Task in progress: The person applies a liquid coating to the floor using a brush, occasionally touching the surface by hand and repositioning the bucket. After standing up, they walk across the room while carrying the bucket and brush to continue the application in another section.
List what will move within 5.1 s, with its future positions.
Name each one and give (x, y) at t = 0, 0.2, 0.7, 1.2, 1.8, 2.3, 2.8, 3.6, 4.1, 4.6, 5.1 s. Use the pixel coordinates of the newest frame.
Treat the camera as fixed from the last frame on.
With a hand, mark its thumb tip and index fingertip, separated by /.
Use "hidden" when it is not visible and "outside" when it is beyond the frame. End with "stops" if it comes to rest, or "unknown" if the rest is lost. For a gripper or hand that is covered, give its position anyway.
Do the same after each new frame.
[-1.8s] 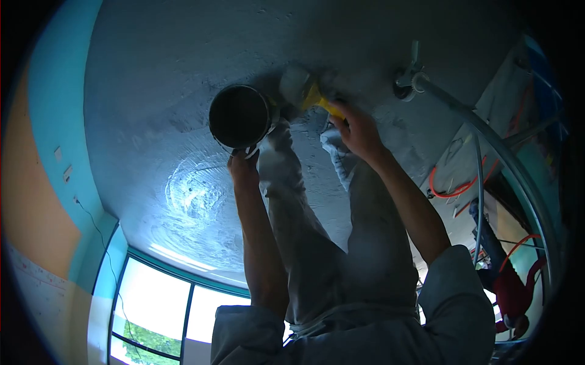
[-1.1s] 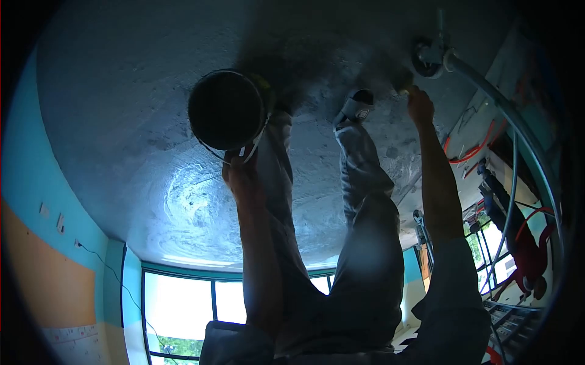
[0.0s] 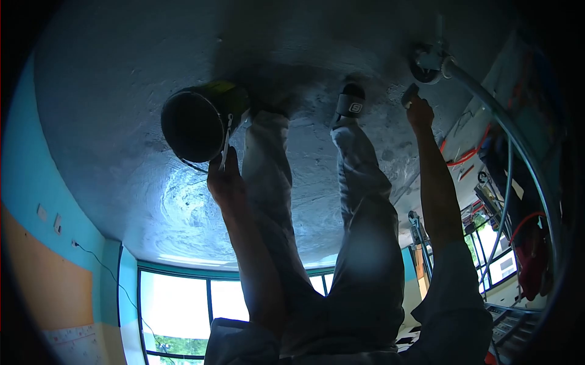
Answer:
green paint bucket: (204, 121) (206, 119) (204, 120) (189, 130) (178, 146) (184, 142) (193, 139) (191, 191) (271, 262) (373, 268) (416, 241)
yellow-handled paintbrush: (409, 95) (353, 59) (328, 52) (332, 58) (236, 55) (356, 69) (205, 57) (429, 139) (475, 143) (490, 181) (441, 236)
left hand: (228, 155)/(224, 149) (231, 157)/(227, 148) (230, 152)/(226, 147) (221, 155)/(212, 150) (206, 162)/(207, 165) (213, 164)/(210, 163) (219, 163)/(218, 161) (227, 221)/(220, 214) (291, 274)/(288, 268) (379, 278)/(377, 274) (431, 249)/(427, 245)
right hand: (409, 102)/(411, 93) (346, 76)/(345, 65) (339, 63)/(339, 51) (330, 76)/(331, 74) (248, 61)/(244, 50) (353, 84)/(355, 80) (213, 64)/(208, 58) (436, 148)/(437, 143) (480, 152)/(481, 140) (509, 194)/(512, 166) (467, 248)/(468, 230)

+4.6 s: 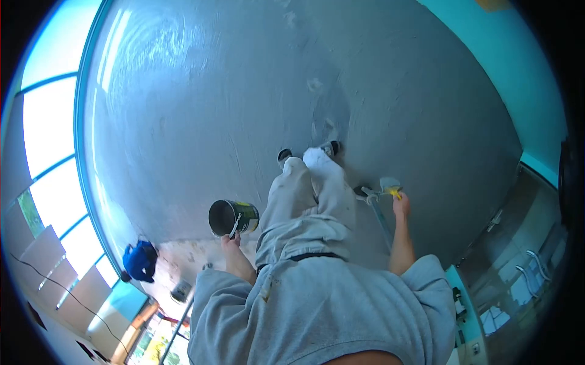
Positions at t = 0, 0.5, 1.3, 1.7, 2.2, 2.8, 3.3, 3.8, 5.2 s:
green paint bucket: (233, 218) (264, 244) (278, 266) (279, 265) (282, 268) (272, 270) (256, 275) (250, 282) (229, 293)
yellow-handled paintbrush: (391, 188) (375, 180) (388, 191) (335, 147) (298, 142) (290, 158) (304, 194) hidden hidden
left hand: (225, 230)/(227, 226) (264, 262)/(264, 257) (281, 278)/(280, 274) (287, 280)/(288, 275) (292, 278)/(294, 275) (278, 277)/(280, 275) (262, 282)/(263, 280) (256, 290)/(258, 286) (233, 298)/(236, 296)
right hand: (396, 194)/(399, 191) (382, 188)/(387, 181) (395, 198)/(399, 191) (343, 147)/(345, 140) (303, 141)/(307, 135) (295, 157)/(299, 153) (298, 186)/(301, 186) (291, 188)/(294, 186) (215, 244)/(217, 240)

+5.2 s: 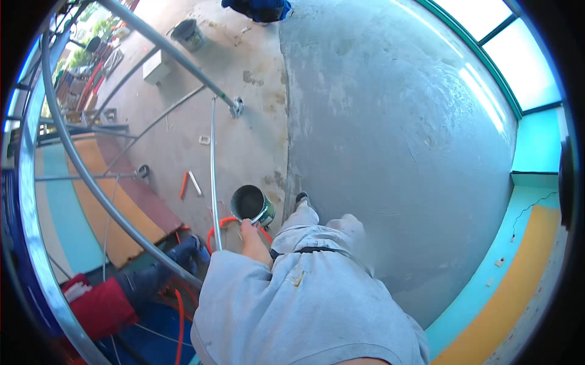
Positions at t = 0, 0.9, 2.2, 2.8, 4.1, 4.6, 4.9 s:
green paint bucket: (251, 206) (240, 151) (246, 32) outside outside outside outside
yellow-handled paintbrush: hidden (386, 115) (364, 54) (398, 18) (436, 20) (460, 27) (460, 20)
left hand: (248, 219)/(247, 218) (236, 162)/(236, 163) (241, 36)/(241, 37) outside outside outside outside
right hand: (384, 277)/(384, 276) (393, 119)/(396, 121) (367, 54)/(372, 58) (398, 18)/(401, 22) (437, 18)/(437, 21) (462, 26)/(463, 30) (461, 18)/(463, 22)

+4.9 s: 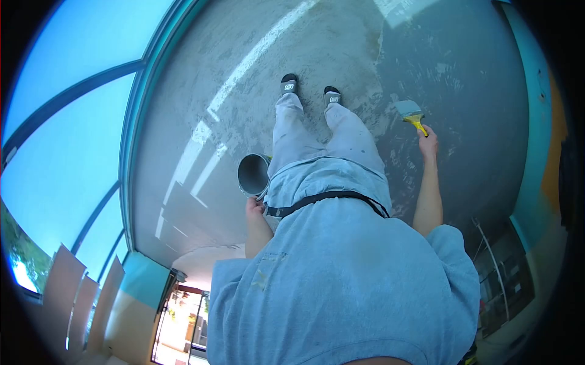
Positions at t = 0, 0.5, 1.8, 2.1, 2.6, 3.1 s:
green paint bucket: (255, 174) (199, 111) (206, 93) (213, 88) (203, 70) (190, 6)
yellow-handled paintbrush: (411, 115) (370, 195) (264, 221) (241, 215) (306, 205) (364, 112)
left hand: (257, 194)/(259, 190) (191, 126)/(193, 123) (187, 86)/(192, 86) (185, 88)/(191, 87) (181, 72)/(185, 71) (179, 29)/(178, 20)
right hand: (419, 128)/(424, 124) (369, 201)/(373, 202) (259, 227)/(261, 227) (238, 221)/(236, 220) (301, 211)/(302, 213) (360, 119)/(363, 122)

